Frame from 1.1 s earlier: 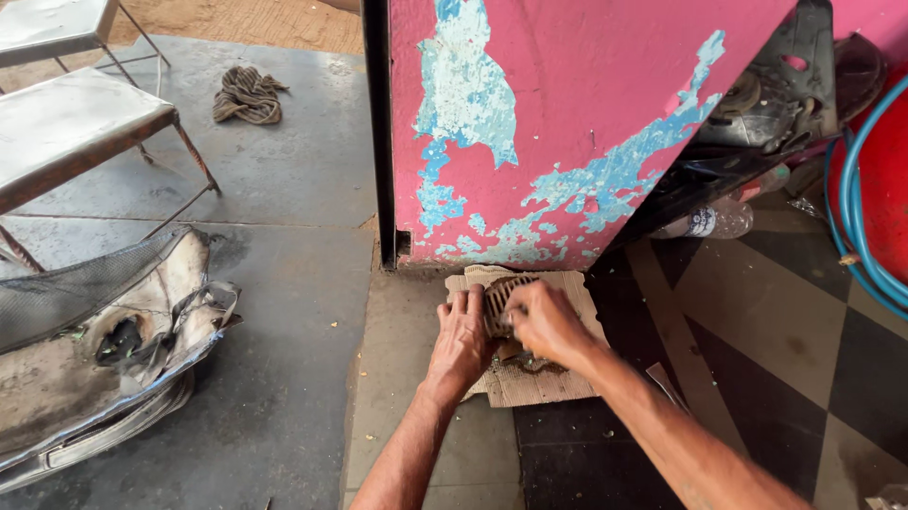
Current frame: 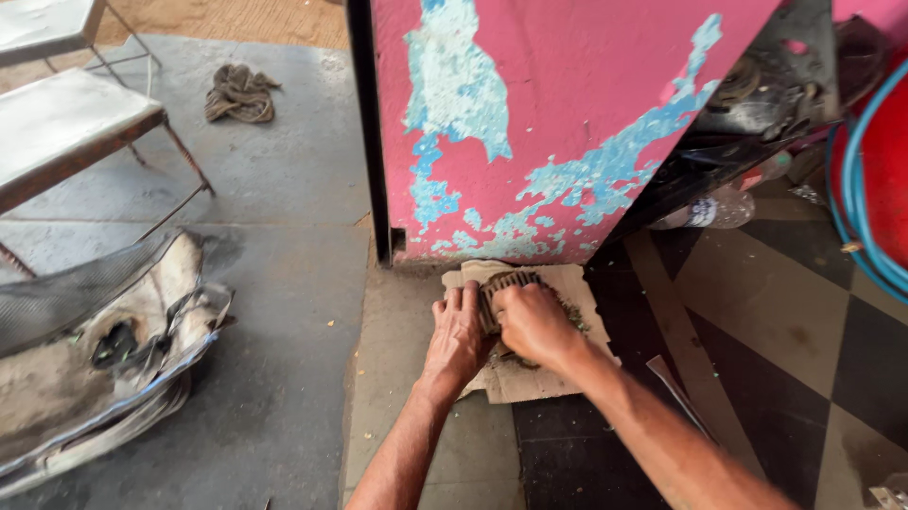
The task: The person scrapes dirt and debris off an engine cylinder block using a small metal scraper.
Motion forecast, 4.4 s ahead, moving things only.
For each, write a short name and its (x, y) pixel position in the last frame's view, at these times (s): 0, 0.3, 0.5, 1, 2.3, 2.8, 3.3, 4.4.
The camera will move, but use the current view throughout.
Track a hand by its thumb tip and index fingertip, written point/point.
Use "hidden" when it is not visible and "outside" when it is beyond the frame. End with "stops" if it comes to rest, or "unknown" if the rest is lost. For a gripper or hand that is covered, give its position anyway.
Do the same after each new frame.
small metal scraper: (504, 312) (504, 312) (506, 311) hidden (591, 370) hidden hidden hidden
left hand: (494, 343)/(472, 280) (495, 339)/(476, 279) (497, 341)/(477, 280) (485, 334)/(479, 286) (493, 341)/(475, 277) (500, 336)/(474, 278) (516, 323)/(470, 280) (490, 278)/(468, 273)
right hand: (515, 307)/(504, 310) (511, 312)/(509, 313) (505, 308)/(504, 309) (494, 314)/(494, 313) (594, 381)/(579, 368) (547, 347)/(569, 301) (527, 319)/(524, 290) (552, 268)/(553, 292)

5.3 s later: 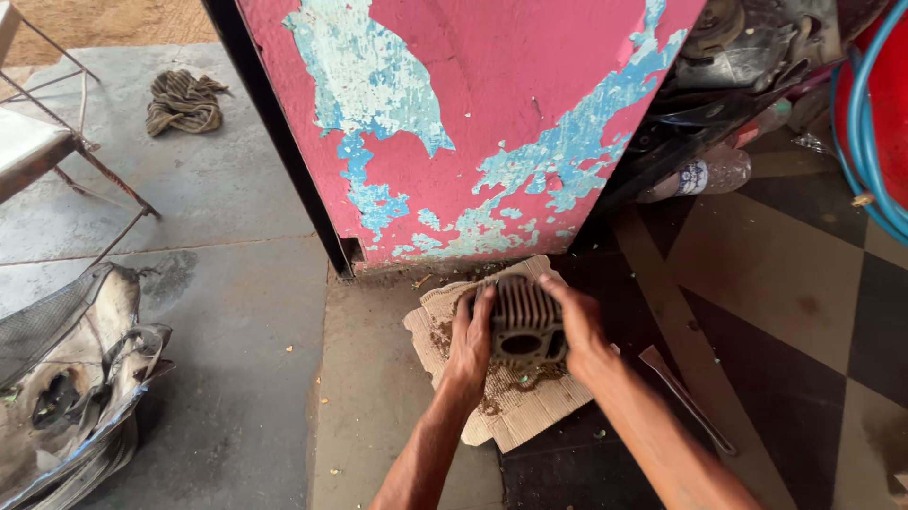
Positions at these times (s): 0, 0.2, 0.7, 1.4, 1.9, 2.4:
finned engine cylinder block: (524, 320) (527, 323) (535, 288) (531, 334) (518, 328) (520, 349)
left hand: (491, 332)/(492, 289) (492, 324)/(486, 283) (489, 266)/(471, 261) (501, 285)/(473, 289) (529, 329)/(486, 281) (527, 394)/(496, 311)
right hand: (547, 280)/(539, 286) (550, 280)/(540, 285) (575, 249)/(556, 256) (560, 275)/(543, 257) (540, 278)/(526, 286) (556, 303)/(548, 302)

